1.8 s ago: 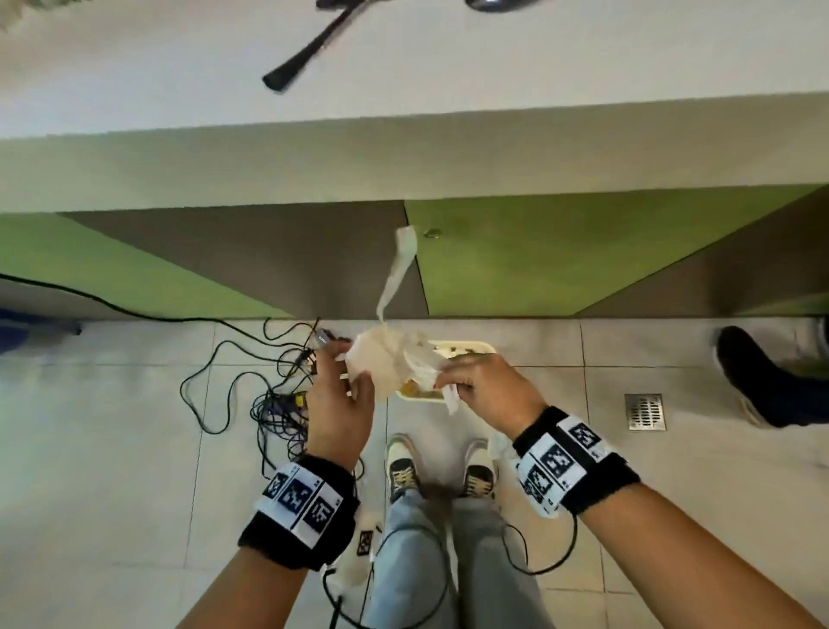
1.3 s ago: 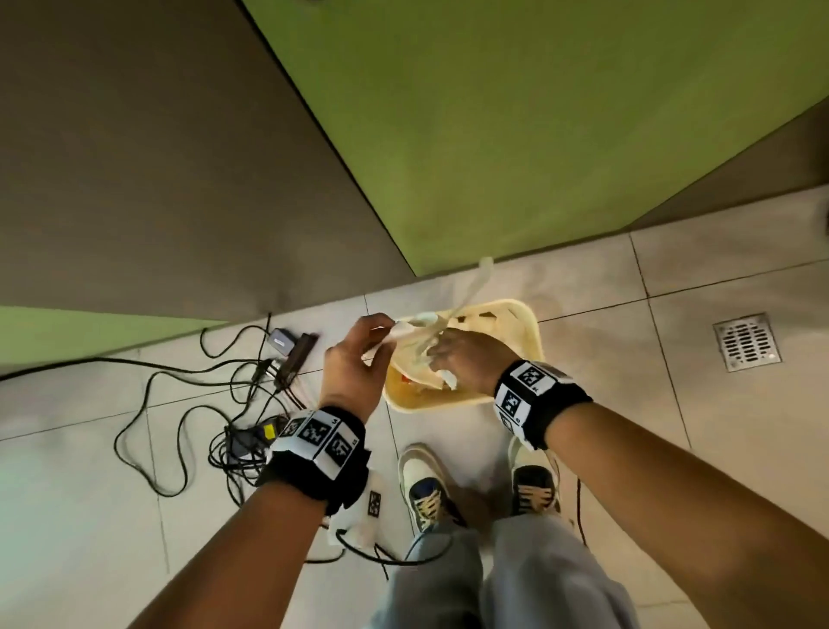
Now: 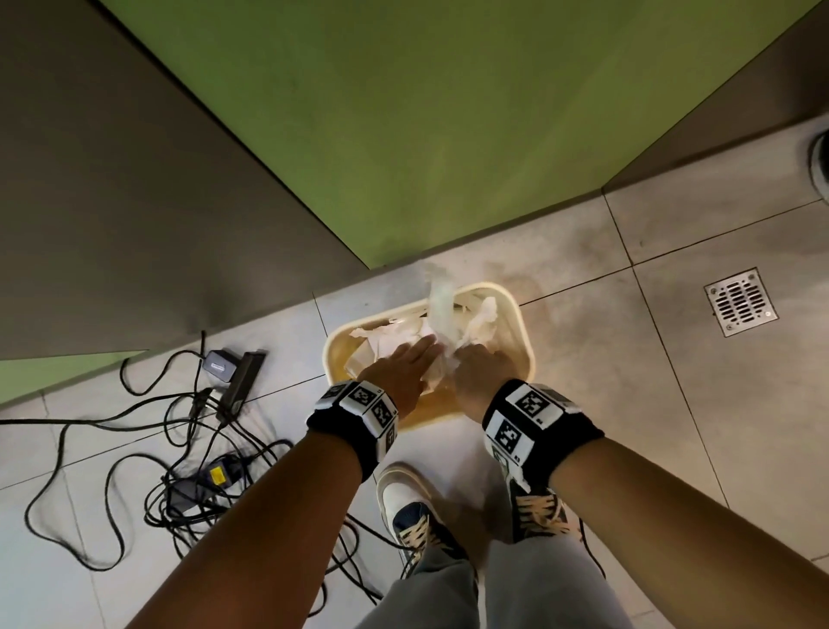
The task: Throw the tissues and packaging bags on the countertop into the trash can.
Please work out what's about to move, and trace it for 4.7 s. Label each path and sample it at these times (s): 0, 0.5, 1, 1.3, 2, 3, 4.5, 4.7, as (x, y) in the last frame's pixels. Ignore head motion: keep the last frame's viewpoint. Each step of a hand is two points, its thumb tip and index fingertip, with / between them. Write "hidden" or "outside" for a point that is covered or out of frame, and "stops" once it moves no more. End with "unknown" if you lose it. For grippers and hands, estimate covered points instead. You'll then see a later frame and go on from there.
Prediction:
crumpled paper with a long strip: (399, 341) (407, 354) (401, 367) stops
left hand: (424, 383)/(439, 337) (399, 379)/(398, 332) (398, 391)/(398, 352) unknown
right hand: (456, 378)/(454, 362) (444, 383)/(461, 329) (459, 391)/(445, 343) (580, 566)/(496, 448) unknown

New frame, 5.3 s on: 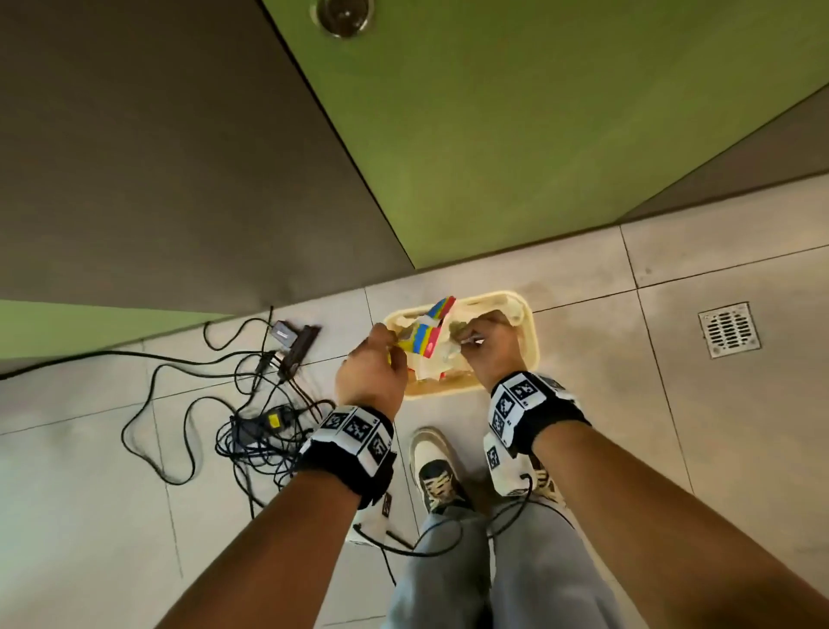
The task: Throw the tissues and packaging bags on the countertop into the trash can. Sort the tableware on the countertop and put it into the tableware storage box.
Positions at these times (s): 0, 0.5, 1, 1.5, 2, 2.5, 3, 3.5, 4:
yellow snack bag: (425, 329) (447, 325) (449, 344) (449, 344) (449, 344) (449, 344) hidden hidden hidden
small crumpled tissue: (456, 337) (492, 316) (504, 351) (504, 351) (504, 351) (504, 351) hidden hidden hidden
left hand: (397, 346)/(393, 335) (440, 359)/(465, 332) (437, 360)/(445, 339) (499, 380)/(507, 349) unknown
right hand: (467, 348)/(458, 342) (493, 331)/(486, 336) (514, 379)/(513, 352) (583, 413)/(547, 375) unknown

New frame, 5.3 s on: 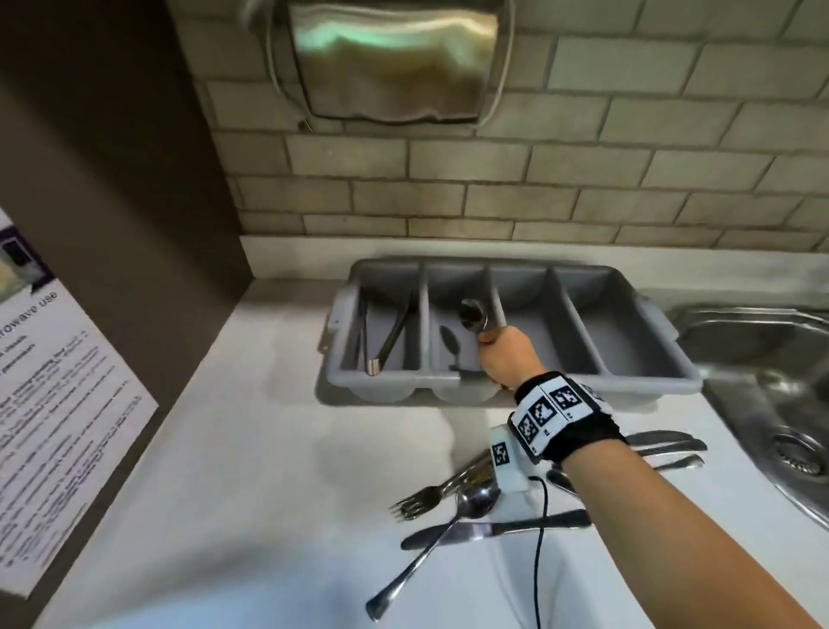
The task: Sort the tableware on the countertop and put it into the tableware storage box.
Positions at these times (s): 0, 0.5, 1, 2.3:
long metal spoon: (443, 534) (443, 534) (443, 534) (463, 502)

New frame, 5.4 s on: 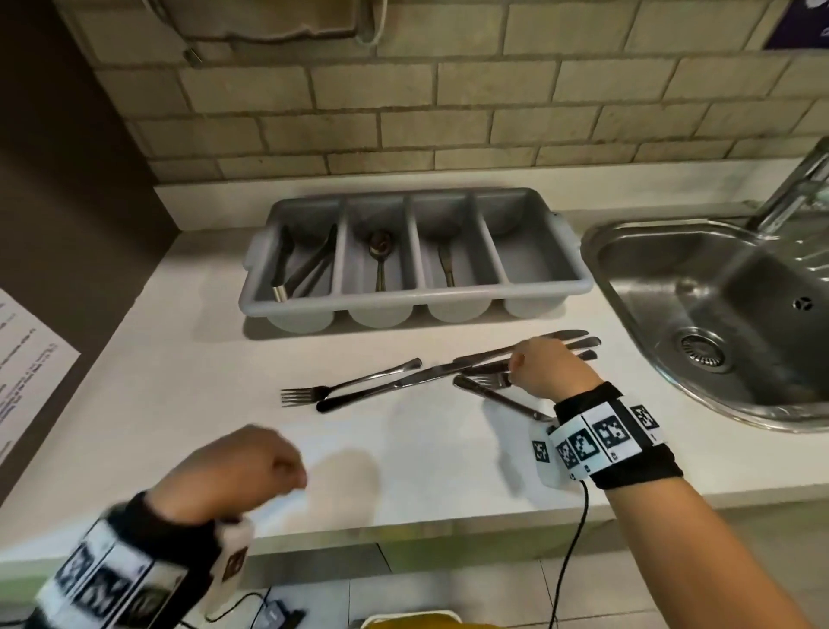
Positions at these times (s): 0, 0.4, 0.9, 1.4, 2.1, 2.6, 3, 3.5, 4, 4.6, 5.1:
table knife: (408, 381) (421, 375) (398, 365) (387, 356) (402, 236) (480, 224) (453, 232) (453, 268) (440, 263) stops
table knife: (525, 410) (535, 416) (530, 421) (500, 400) (499, 236) (485, 220) (447, 234) (461, 271) (451, 263) stops
metal fork: (350, 383) (350, 383) (350, 383) (350, 383) (350, 383) (350, 383) (350, 383) (350, 383) (350, 383) (359, 381) (401, 303)
metal fork: (503, 379) (503, 379) (503, 379) (503, 379) (503, 379) (503, 379) (503, 379) (503, 379) (503, 379) (526, 378) (463, 317)
left hand: (301, 475)/(312, 495) (380, 395)/(382, 386) (370, 383)/(369, 379) (360, 374)/(360, 370) (371, 256)/(390, 246) (477, 240)/(485, 238) (459, 240)/(467, 236) (465, 227)/(456, 238) (405, 322)/(414, 327) (324, 388)/(333, 384) (375, 340)/(396, 316)
right hand: (516, 362)/(512, 364) (554, 412)/(552, 411) (546, 417)/(535, 424) (528, 400)/(510, 403) (500, 297)/(490, 265) (499, 280)/(496, 267) (502, 298)/(502, 285) (564, 388)/(563, 379) (541, 378)/(527, 370) (543, 367)/(533, 369) (490, 335)/(463, 318)

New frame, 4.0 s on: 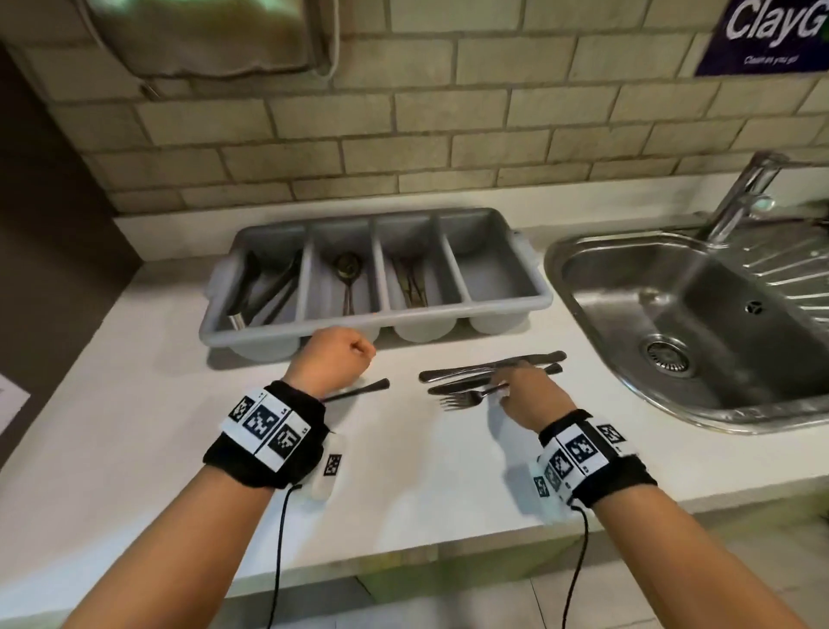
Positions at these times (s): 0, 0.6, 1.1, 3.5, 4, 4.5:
table knife: (492, 367) (492, 367) (492, 367) (492, 367) (492, 367) (444, 373)
metal fork: (350, 393) (326, 407) (363, 327) (472, 272) stops
metal fork: (490, 392) (491, 396) (424, 339) (475, 275) stops
left hand: (368, 346)/(378, 350) (290, 417)/(301, 412) (338, 366)/(358, 340) unknown
right hand: (506, 395)/(494, 387) (509, 384)/(500, 385) (451, 355)/(425, 340) unknown

